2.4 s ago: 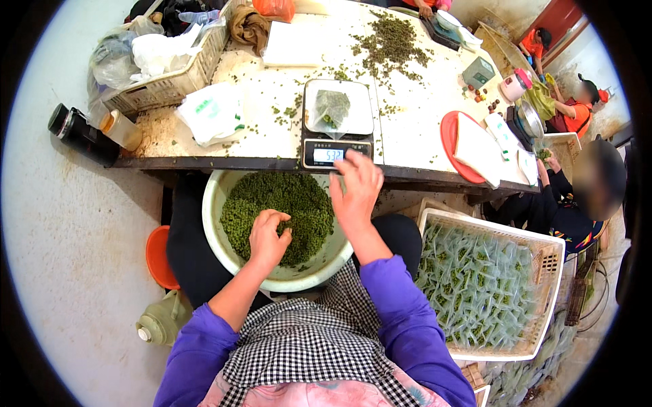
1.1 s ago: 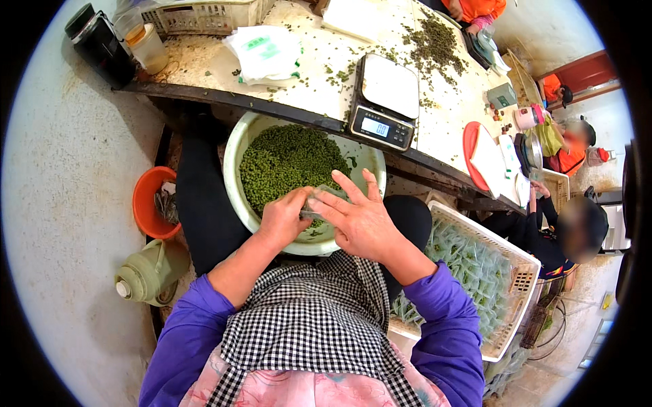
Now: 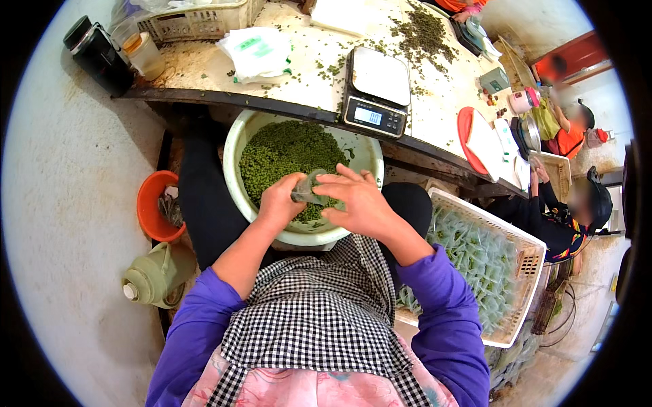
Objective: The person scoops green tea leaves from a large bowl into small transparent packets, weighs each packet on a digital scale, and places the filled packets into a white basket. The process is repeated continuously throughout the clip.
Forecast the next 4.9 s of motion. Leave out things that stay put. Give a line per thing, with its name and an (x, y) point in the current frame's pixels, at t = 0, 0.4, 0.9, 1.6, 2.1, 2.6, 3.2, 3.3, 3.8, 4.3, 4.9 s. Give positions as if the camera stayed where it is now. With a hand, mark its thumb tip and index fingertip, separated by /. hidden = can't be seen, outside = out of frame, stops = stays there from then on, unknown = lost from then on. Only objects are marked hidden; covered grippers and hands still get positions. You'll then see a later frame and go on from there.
small transparent packet: (311, 188) (308, 181) (315, 189) (311, 182) (320, 194) (312, 193) (327, 207) (328, 207) (517, 245) hidden hidden
left hand: (303, 202)/(303, 176) (303, 201)/(300, 174) (302, 201)/(307, 177) (301, 198)/(300, 174) (306, 204)/(313, 184) (305, 204)/(309, 177) (322, 224)/(325, 194) (322, 223)/(327, 191) (316, 169)/(323, 148) (307, 179)/(310, 161) (235, 174)/(215, 160)
right hand: (328, 213)/(321, 191) (350, 187)/(343, 179) (335, 204)/(317, 185) (346, 191)/(345, 178) (328, 187)/(328, 178) (318, 186)/(320, 184) (328, 224)/(329, 217) (331, 219)/(331, 218) (517, 250)/(518, 248) (506, 279)/(506, 280) (356, 200)/(359, 175)

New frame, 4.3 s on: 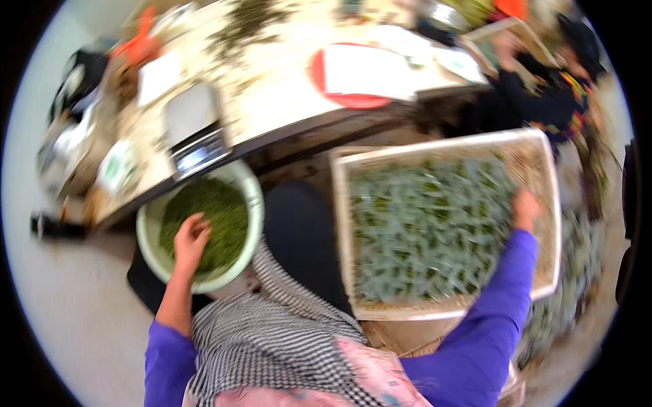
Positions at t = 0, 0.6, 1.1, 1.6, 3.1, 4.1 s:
large pale green bowl of tea leaves: (200, 224) (211, 230) (208, 230) (209, 230) (194, 231) (187, 235)
left hand: (205, 232)/(200, 216) (165, 255)/(150, 252) (163, 255)/(154, 250) (163, 256)/(152, 249) (137, 233)/(133, 226) (125, 181)/(121, 185)
right hand: (517, 196)/(519, 197) (248, 228)/(238, 204) (232, 251)/(230, 216) (185, 246)/(174, 215) (204, 235)/(203, 228) (126, 167)/(126, 144)

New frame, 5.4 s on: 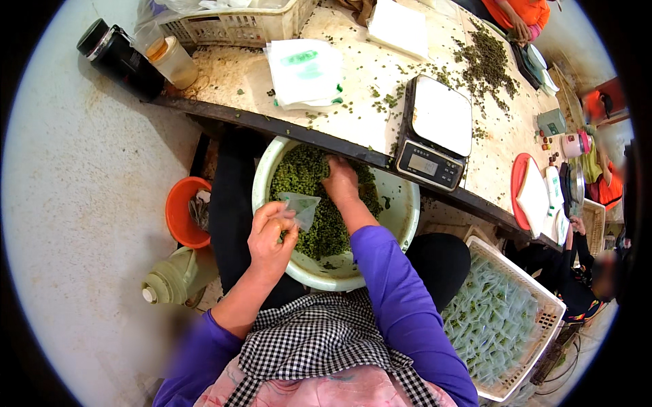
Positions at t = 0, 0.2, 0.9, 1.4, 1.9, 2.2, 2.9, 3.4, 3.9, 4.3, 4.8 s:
small transparent packet: (298, 210) (301, 209) (321, 209) (315, 208) (313, 206) (313, 205) (327, 215) (318, 207) (315, 206) (314, 201) (315, 199)
handful of green tea leaves: hidden (355, 173) (359, 202) (332, 201) (330, 206) (337, 202) (347, 217) hidden hidden hidden hidden
handful of green tea leaves: hidden hidden hidden hidden hidden hidden hidden hidden hidden (347, 199) (325, 206)
left hand: (293, 225)/(289, 224) (295, 222)/(291, 219) (314, 229)/(315, 220) (309, 227)/(306, 223) (316, 228)/(318, 221) (317, 223)/(325, 217) (328, 237)/(334, 233) (303, 216)/(305, 213) (297, 215)/(301, 211) (302, 217)/(306, 213) (314, 218)/(314, 213)
right hand: (323, 180)/(328, 158) (340, 174)/(346, 165) (341, 206)/(364, 175) (323, 206)/(340, 173) (335, 212)/(337, 196) (343, 209)/(345, 188) (352, 221)/(355, 203) (356, 216)/(361, 194) (343, 204)/(354, 187) (346, 208)/(354, 194) (335, 217)/(336, 191)

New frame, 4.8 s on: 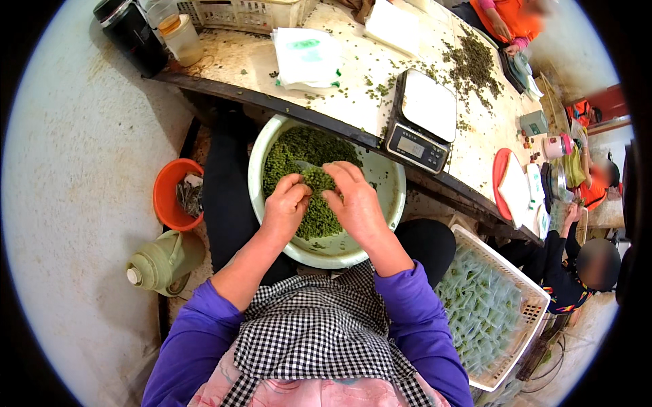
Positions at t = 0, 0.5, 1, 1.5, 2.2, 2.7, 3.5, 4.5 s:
small transparent packet: (309, 177) (316, 177) (317, 178) (340, 181) (335, 180) (411, 143) (424, 99) (424, 99)
left hand: (306, 196)/(308, 191) (307, 197)/(310, 191) (314, 201)/(318, 193) (317, 183)/(318, 173) (314, 187)/(316, 179) (308, 165)/(309, 159) (315, 203)/(315, 199) (339, 206)/(341, 200)
right hand: (329, 192)/(331, 167) (322, 176)/(330, 161) (337, 181)/(333, 174) (375, 182)/(370, 166) (399, 203)/(405, 188) (427, 141)/(427, 134) (387, 206)/(388, 199) (353, 212)/(355, 211)

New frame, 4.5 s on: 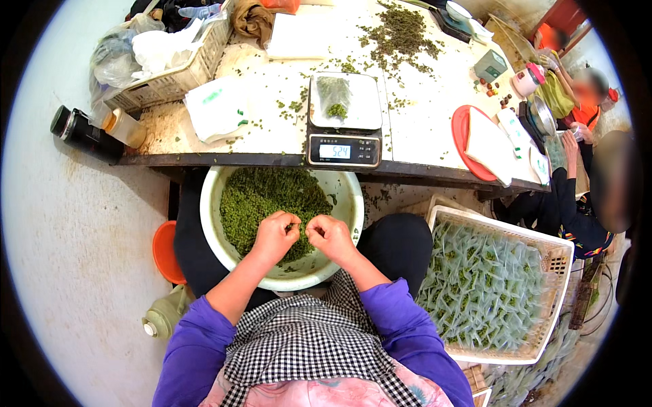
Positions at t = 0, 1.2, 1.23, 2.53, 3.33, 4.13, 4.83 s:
small transparent packet: (334, 99) (334, 99) (334, 99) (299, 241) (312, 252) (341, 105) (341, 105)
left hand: (296, 228)/(297, 222) (291, 215)/(291, 205) (289, 219)/(289, 208) (300, 254)/(296, 225) (306, 262)/(306, 241) (260, 216)/(260, 208) (289, 212)/(287, 213)
right hand: (310, 230)/(313, 228) (325, 219)/(323, 208) (325, 214)/(324, 203) (311, 264)/(313, 242) (319, 271)/(320, 264) (353, 148)/(347, 140) (337, 232)/(337, 228)

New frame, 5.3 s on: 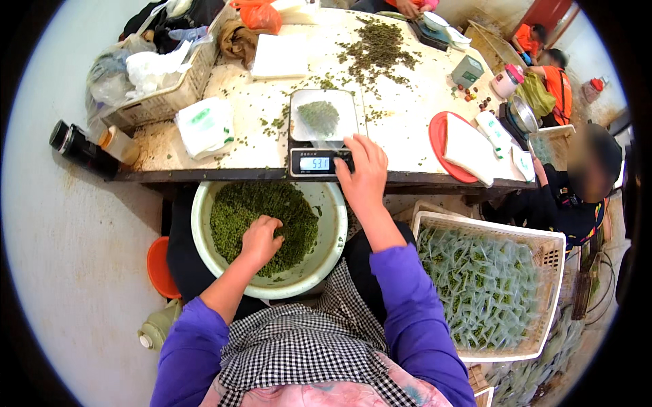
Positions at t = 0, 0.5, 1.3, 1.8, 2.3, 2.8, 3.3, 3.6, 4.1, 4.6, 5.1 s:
small transparent packet: (319, 120) (331, 101) (545, 253) (520, 269) hidden hidden hidden hidden hidden hidden hidden
small transparent packet: hidden hidden hidden hidden hidden (208, 122) (211, 128) (245, 192) (234, 245) (224, 240) (235, 235)
left hand: (279, 237)/(279, 227) (279, 238)/(280, 230) (286, 224)/(286, 220) (290, 236)/(291, 230) (254, 196)/(253, 192) (213, 144)/(210, 142) (221, 152)/(215, 158) (263, 230)/(260, 228) (235, 266)/(233, 262) (225, 255)/(219, 254) (233, 248)/(228, 247)
right hand: (341, 160)/(347, 140) (318, 107)/(318, 104) (545, 259)/(549, 253) (523, 270)/(525, 267) (543, 246)/(546, 240) (336, 127)/(335, 116) (235, 140)/(238, 123) (266, 196)/(270, 193) (274, 223)/(275, 215) (241, 236)/(247, 208) (272, 203)/(282, 192)

